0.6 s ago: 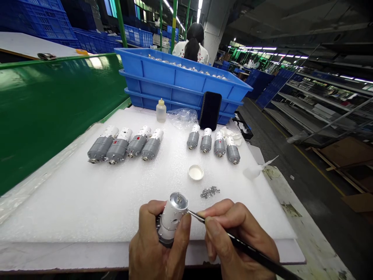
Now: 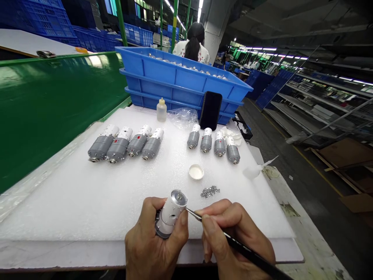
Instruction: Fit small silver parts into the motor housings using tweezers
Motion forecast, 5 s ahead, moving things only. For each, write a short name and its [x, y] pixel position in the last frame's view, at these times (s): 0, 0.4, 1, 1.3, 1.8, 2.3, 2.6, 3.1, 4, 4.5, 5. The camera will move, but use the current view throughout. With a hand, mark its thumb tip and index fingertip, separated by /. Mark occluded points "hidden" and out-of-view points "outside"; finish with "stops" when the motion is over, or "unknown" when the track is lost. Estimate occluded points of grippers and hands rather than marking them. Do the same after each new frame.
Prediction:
grey and white motor housing: [170, 215] [170, 212] [170, 210] [171, 210] [172, 233] [169, 226] [168, 223] [172, 220] [175, 224] stops
black tweezers: [238, 246] [239, 244] [241, 241] [243, 239] [252, 223] [238, 214] [234, 214] [242, 235] [252, 224] [247, 220] [246, 220]
left hand: [179, 206]/[169, 213] [178, 204]/[171, 213] [178, 202]/[172, 212] [179, 202]/[171, 213] [174, 193]/[189, 218] unknown
right hand: [204, 218]/[210, 236] [202, 215]/[209, 230] [206, 210]/[208, 229] [203, 209]/[206, 228] [218, 203]/[225, 212] [211, 199]/[216, 205] [210, 201]/[213, 205] [214, 213]/[216, 217] [219, 214]/[227, 223] stops

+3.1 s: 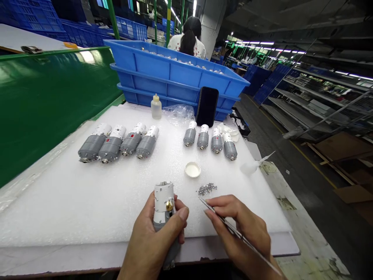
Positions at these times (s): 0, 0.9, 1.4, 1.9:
black tweezers: [238, 234] [248, 223] [243, 219] [241, 219]
left hand: [189, 201]/[180, 205] [191, 207]/[182, 201] [194, 211]/[181, 205] [193, 213]/[180, 205]
right hand: [209, 212]/[212, 216] [214, 213]/[222, 222] stops

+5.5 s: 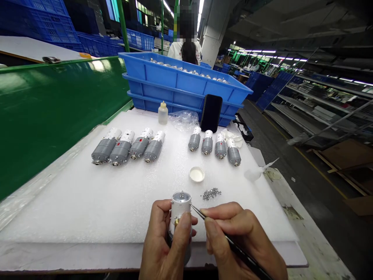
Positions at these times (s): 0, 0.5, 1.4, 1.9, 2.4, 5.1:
grey and white motor housing: hidden hidden [172, 215] [172, 213] [166, 231] [177, 236]
black tweezers: hidden hidden [231, 247] [234, 246] [236, 212] [239, 251]

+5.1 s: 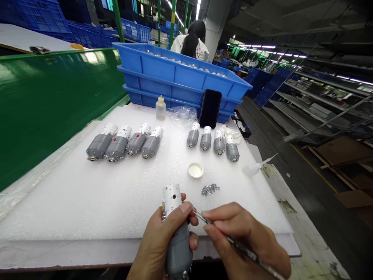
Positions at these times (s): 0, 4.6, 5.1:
black tweezers: [238, 245] [173, 106] [193, 98]
right hand: [213, 220]/[215, 232] [165, 105]/[168, 103] [168, 97]/[175, 106]

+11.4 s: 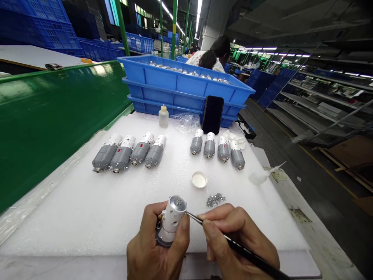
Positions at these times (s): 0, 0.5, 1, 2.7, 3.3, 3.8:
grey and white motor housing: [171, 221] [170, 217] [169, 214] [174, 227] [187, 213] [183, 231]
black tweezers: [239, 248] [238, 245] [238, 244] [244, 226] [248, 254] [242, 253]
left hand: [181, 212]/[172, 214] [179, 209]/[175, 214] [178, 203]/[174, 215] [198, 211]/[187, 203] [208, 207]/[200, 211] [200, 212]/[194, 206]
right hand: [206, 218]/[211, 238] [203, 213]/[209, 233] [202, 213]/[207, 229] [219, 209]/[220, 216] [220, 237]/[221, 241] [216, 239]/[223, 249]

